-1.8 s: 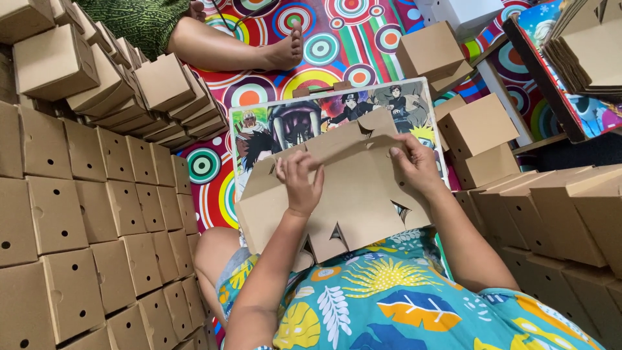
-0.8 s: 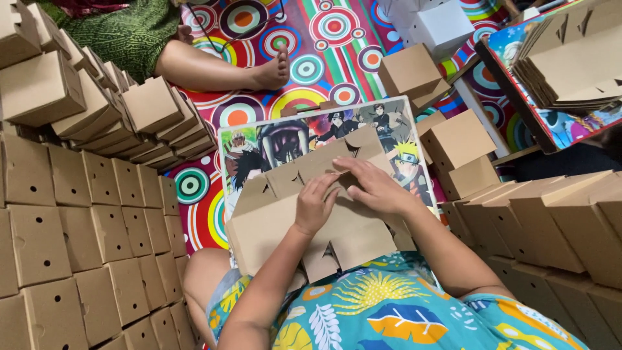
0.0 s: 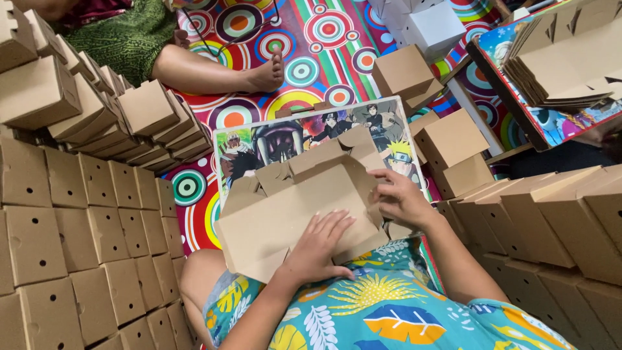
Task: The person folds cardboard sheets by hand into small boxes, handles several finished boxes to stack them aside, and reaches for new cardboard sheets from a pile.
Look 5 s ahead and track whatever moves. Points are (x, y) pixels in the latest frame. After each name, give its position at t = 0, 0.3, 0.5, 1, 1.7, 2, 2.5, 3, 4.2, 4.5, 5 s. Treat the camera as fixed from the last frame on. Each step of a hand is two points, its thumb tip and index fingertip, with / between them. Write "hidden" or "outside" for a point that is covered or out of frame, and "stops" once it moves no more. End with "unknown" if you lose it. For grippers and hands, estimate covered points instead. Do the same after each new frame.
brown cardboard sheet folded into a box: (309, 206) (307, 204) (305, 201) (306, 200) (306, 200) (294, 196) (292, 185) (304, 196) (322, 192) (323, 197) (321, 202)
left hand: (353, 281)/(355, 219) (321, 225)/(326, 224) (316, 215)/(318, 215) (323, 215)/(330, 213) (327, 260)/(316, 210) (277, 240)/(281, 237) (318, 216)/(312, 215) (312, 232)/(312, 234) (327, 227)/(312, 201) (303, 222)/(305, 209) (295, 220)/(301, 198)
right hand: (378, 205)/(376, 203) (364, 211)/(366, 199) (373, 196)/(380, 191) (342, 216)/(352, 211) (349, 212)/(353, 210) (343, 208)/(345, 201) (326, 215)/(329, 210) (387, 175)/(382, 155) (327, 229)/(324, 182) (332, 204)/(337, 189) (370, 251)/(368, 252)

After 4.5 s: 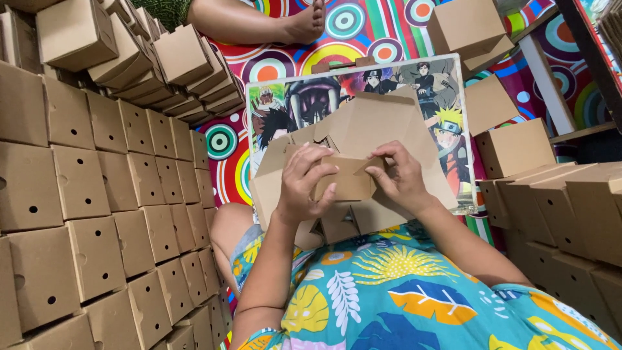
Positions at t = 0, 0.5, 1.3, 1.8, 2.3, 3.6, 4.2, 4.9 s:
brown cardboard sheet folded into a box: (358, 160) (357, 165) (355, 167) (342, 168) (341, 171) (345, 179) (347, 181) (349, 176)
left hand: (334, 185)/(337, 171) (326, 182)/(334, 160) (327, 176)/(331, 160) (317, 170)/(297, 153) (355, 216)/(324, 173) (358, 223)/(324, 176) (343, 200)/(318, 157) (321, 163)/(317, 142)
right hand: (367, 169)/(374, 153) (403, 223)/(401, 224) (366, 163)/(389, 152) (368, 184)/(365, 163) (375, 185)/(392, 134) (372, 180)/(355, 171) (385, 190)/(357, 153) (372, 171)/(359, 144)

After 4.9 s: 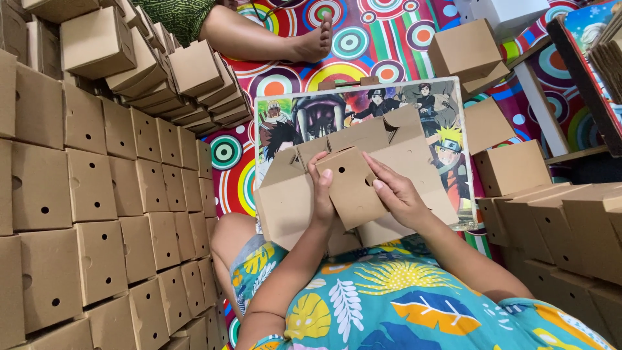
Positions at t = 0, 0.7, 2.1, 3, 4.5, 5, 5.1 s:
brown cardboard sheet folded into a box: (354, 187) (451, 145) (503, 110) stops
brown cardboard sheet folded into a box: (374, 156) (374, 156) (354, 169) (354, 175) (337, 182) (344, 176) (350, 174)
left hand: (328, 173)/(324, 153) (346, 184)/(345, 169) (362, 143)/(363, 127) (362, 139)/(367, 135) (363, 137)/(372, 133) (360, 132)/(367, 123) (361, 134)/(371, 121)
right hand: (377, 182)/(366, 155) (456, 171)/(452, 113) (402, 134)/(408, 114) (422, 116)/(428, 108) (392, 168)/(401, 115) (411, 157)/(416, 120) (420, 162)/(423, 123)

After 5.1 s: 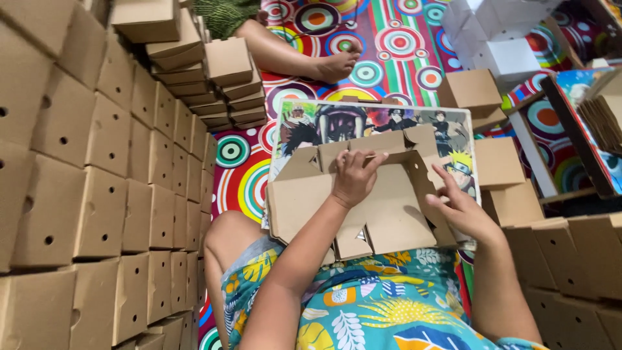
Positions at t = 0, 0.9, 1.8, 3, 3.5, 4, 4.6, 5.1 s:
brown cardboard sheet folded into a box: (364, 199) (367, 200) (371, 199) (368, 181) (373, 188) (361, 221) (386, 223) (389, 227)
left hand: (372, 167)/(384, 156) (377, 233)/(385, 230) (385, 221)/(388, 213) (377, 215)/(373, 217) (351, 231)/(358, 225) (313, 223)/(313, 205) (389, 265)/(379, 208) (396, 272)/(394, 225)
right hand: (429, 198)/(432, 164) (451, 206)/(457, 207) (406, 222)/(416, 220) (394, 223)/(401, 221) (484, 210)/(491, 182) (403, 287)/(421, 195) (396, 267)/(407, 196) (389, 238)/(397, 210)

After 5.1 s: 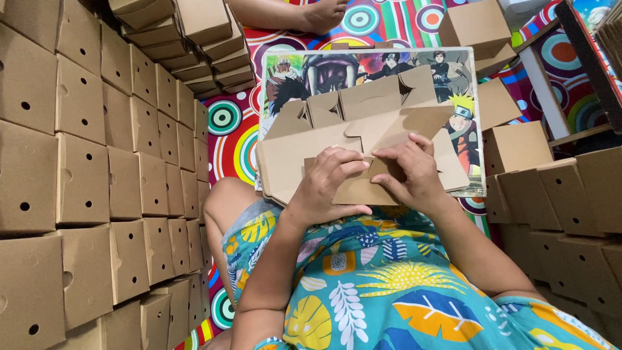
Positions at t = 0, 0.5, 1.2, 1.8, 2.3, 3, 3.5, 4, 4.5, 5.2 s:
brown cardboard sheet folded into a box: (367, 170) (372, 169) (365, 168) (381, 179) (372, 180) (362, 178) (353, 176) (352, 182) (343, 195) (529, 95)
left hand: (374, 212)/(369, 166) (365, 210)/(350, 167) (377, 212)/(366, 156) (388, 235)/(372, 200) (390, 224)/(349, 170) (374, 215)/(342, 184) (375, 219)/(332, 173) (340, 195)/(319, 154) (313, 172)/(332, 149) (355, 178)/(354, 160)
right hand: (369, 182)/(376, 153) (438, 153)/(488, 105) (373, 177)/(375, 136) (423, 172)/(398, 131) (396, 203)/(397, 165) (398, 161)/(373, 167) (395, 196)/(360, 176) (383, 177)/(372, 140) (369, 216)/(353, 150) (549, 97)/(553, 98)

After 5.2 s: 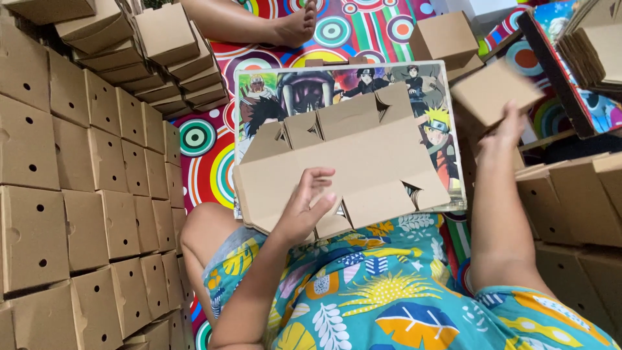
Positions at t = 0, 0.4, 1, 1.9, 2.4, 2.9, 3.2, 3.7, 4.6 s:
brown cardboard sheet folded into a box: (494, 97) (513, 103) stops
brown cardboard sheet folded into a box: (345, 170) (345, 170) (349, 168) (346, 176) (355, 178) (348, 172) (348, 167) (334, 158) (318, 142)
left hand: (332, 194)/(331, 174) (349, 131)/(331, 103) (358, 137)/(358, 128) (356, 138)/(369, 129) (369, 144)/(374, 115) (364, 180)/(372, 168) (374, 191)/(381, 169) (331, 191)/(323, 190) (325, 191)/(328, 191)
right hand: (512, 100)/(516, 100) (442, 117)/(448, 98) (412, 128)/(419, 116) (433, 140)/(410, 119) (431, 175)/(429, 178) (409, 163)/(416, 158) (401, 173)/(406, 171) (388, 171)/(388, 168) (430, 158)/(436, 130)

